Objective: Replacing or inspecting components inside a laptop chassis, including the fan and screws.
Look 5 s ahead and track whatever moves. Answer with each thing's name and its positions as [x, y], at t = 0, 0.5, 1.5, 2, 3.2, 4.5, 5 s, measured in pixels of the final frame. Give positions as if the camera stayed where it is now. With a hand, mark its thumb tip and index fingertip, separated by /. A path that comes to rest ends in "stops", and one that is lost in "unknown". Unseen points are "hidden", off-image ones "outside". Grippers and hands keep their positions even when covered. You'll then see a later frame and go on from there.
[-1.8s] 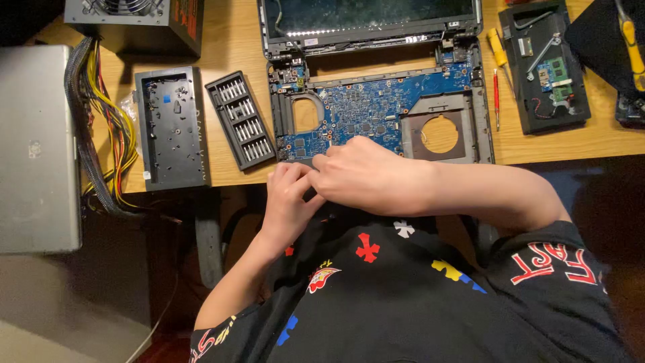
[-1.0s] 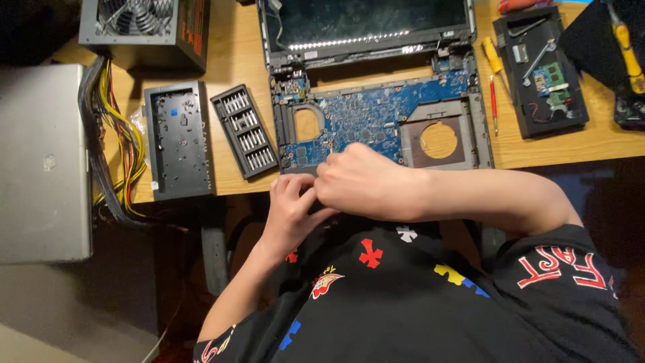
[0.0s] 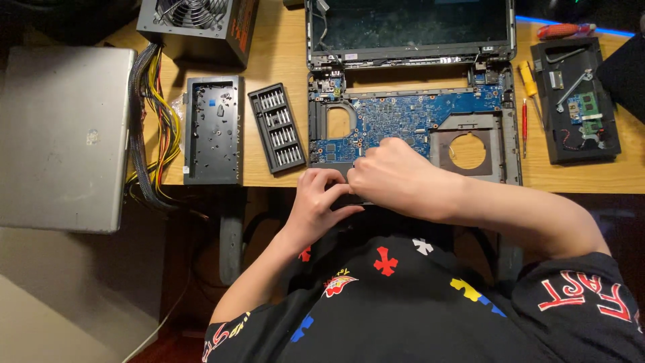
silver precision screwdriver: hidden hidden hidden [414, 203] [386, 196] [478, 146] [480, 149]
left hand: [357, 208]/[349, 190] [358, 209]/[347, 191] [358, 209]/[352, 190] [355, 207]/[353, 187] [355, 196]/[361, 200] unknown
right hand: [369, 187]/[374, 181] [368, 187]/[376, 187] [375, 189]/[378, 190] [437, 208]/[433, 194] [404, 201]/[407, 192] [502, 164]/[492, 157] [505, 166]/[496, 158]

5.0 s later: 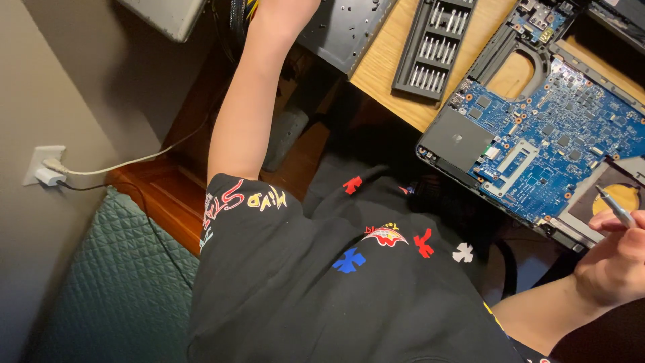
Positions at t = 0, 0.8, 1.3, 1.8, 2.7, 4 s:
silver precision screwdriver: [618, 210] [575, 213] [571, 209] [595, 213] [637, 214] [619, 208]
right hand: [631, 246]/[623, 229] [600, 229]/[595, 223] [596, 228]/[598, 220] [614, 232]/[620, 221] [644, 230]/outside [617, 246]/[615, 228]

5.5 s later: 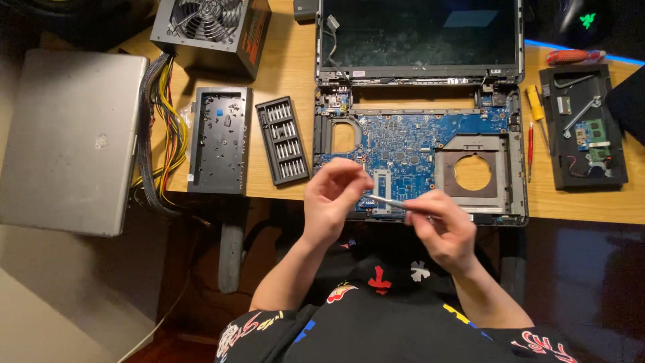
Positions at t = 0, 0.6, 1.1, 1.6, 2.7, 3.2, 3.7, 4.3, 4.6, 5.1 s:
silver precision screwdriver: [397, 204] [418, 200] [419, 202] [419, 204] [421, 207] [438, 193] [425, 201] [419, 198] stops
tiny dark screw: [368, 195] [386, 192] [389, 195] [387, 196] [387, 202] [406, 212] [424, 222] hidden hidden hidden
left hand: [362, 183]/[359, 166] [375, 196]/[378, 178] [380, 198]/[384, 183] [379, 200]/[384, 185] [380, 204]/[386, 191] [396, 208]/[406, 197] [413, 228]/[422, 218] stops
right hand: [412, 214]/[406, 205] [438, 209]/[435, 201] [440, 210]/[437, 203] [438, 211]/[438, 205] [444, 213]/[441, 205] [456, 211]/[452, 205] [427, 217]/[434, 211] [422, 221]/[428, 210] stops

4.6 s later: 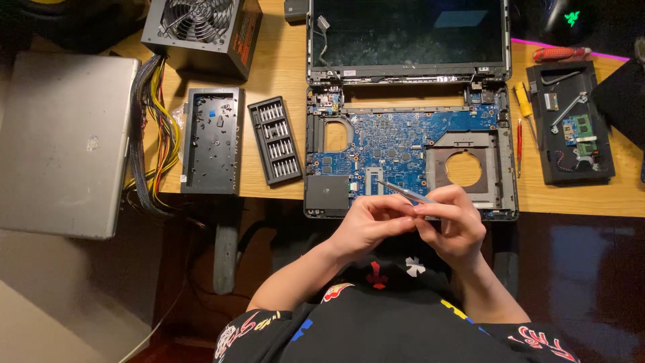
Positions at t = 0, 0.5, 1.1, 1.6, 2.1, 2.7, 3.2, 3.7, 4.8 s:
silver precision screwdriver: [410, 195] [412, 190] [413, 201] [415, 206] [426, 202] [443, 202] [381, 169] [330, 165] [313, 169]
tiny dark screw: hidden hidden [383, 190] [388, 201] [398, 197] [411, 193] [351, 175] [313, 172] hidden
left hand: [406, 222]/[415, 214] [408, 223]/[414, 218] [376, 196]/[376, 188] [383, 205]/[383, 199] [396, 198]/[398, 189] [406, 208]/[410, 193] [346, 222]/[332, 194] [328, 215]/[325, 191] [332, 214]/[327, 190]
right hand: [414, 217]/[420, 206] [416, 220]/[423, 203] [432, 206]/[435, 199] [427, 210]/[433, 201] [439, 206]/[442, 199] [455, 205]/[462, 201] [398, 170]/[396, 160] [347, 168]/[334, 161] [331, 174]/[326, 165]

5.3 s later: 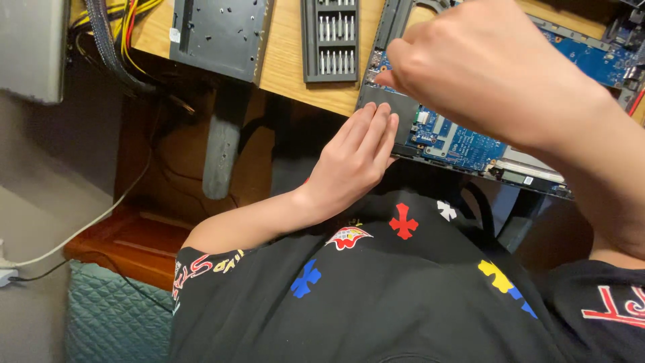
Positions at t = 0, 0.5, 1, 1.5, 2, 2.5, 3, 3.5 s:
silver precision screwdriver: [392, 79] [393, 77] [393, 74] [395, 74] [396, 73] [398, 72] [466, 75] [515, 77]
left hand: [384, 158]/[390, 114] [383, 160]/[391, 114] [384, 161]/[391, 115] [386, 160]/[392, 115] [386, 160]/[392, 115] [386, 158]/[392, 112] [388, 157]/[393, 110] [364, 124]/[370, 90]
right hand: [396, 84]/[437, 71] [399, 83]/[438, 66] [398, 79]/[426, 64] [407, 90]/[437, 71] [391, 87]/[430, 73] [401, 88]/[428, 58] [404, 80]/[438, 66] [539, 112]/[546, 96]

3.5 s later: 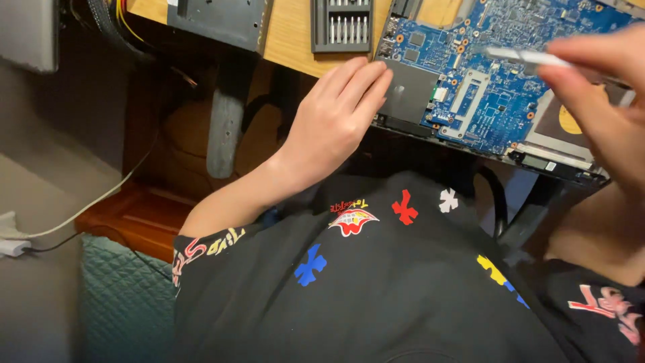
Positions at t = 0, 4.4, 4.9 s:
silver precision screwdriver: [539, 58] [598, 71] [603, 78]
right hand: [563, 96]/[572, 79] [628, 125]/[597, 130] [634, 128]/[605, 124]

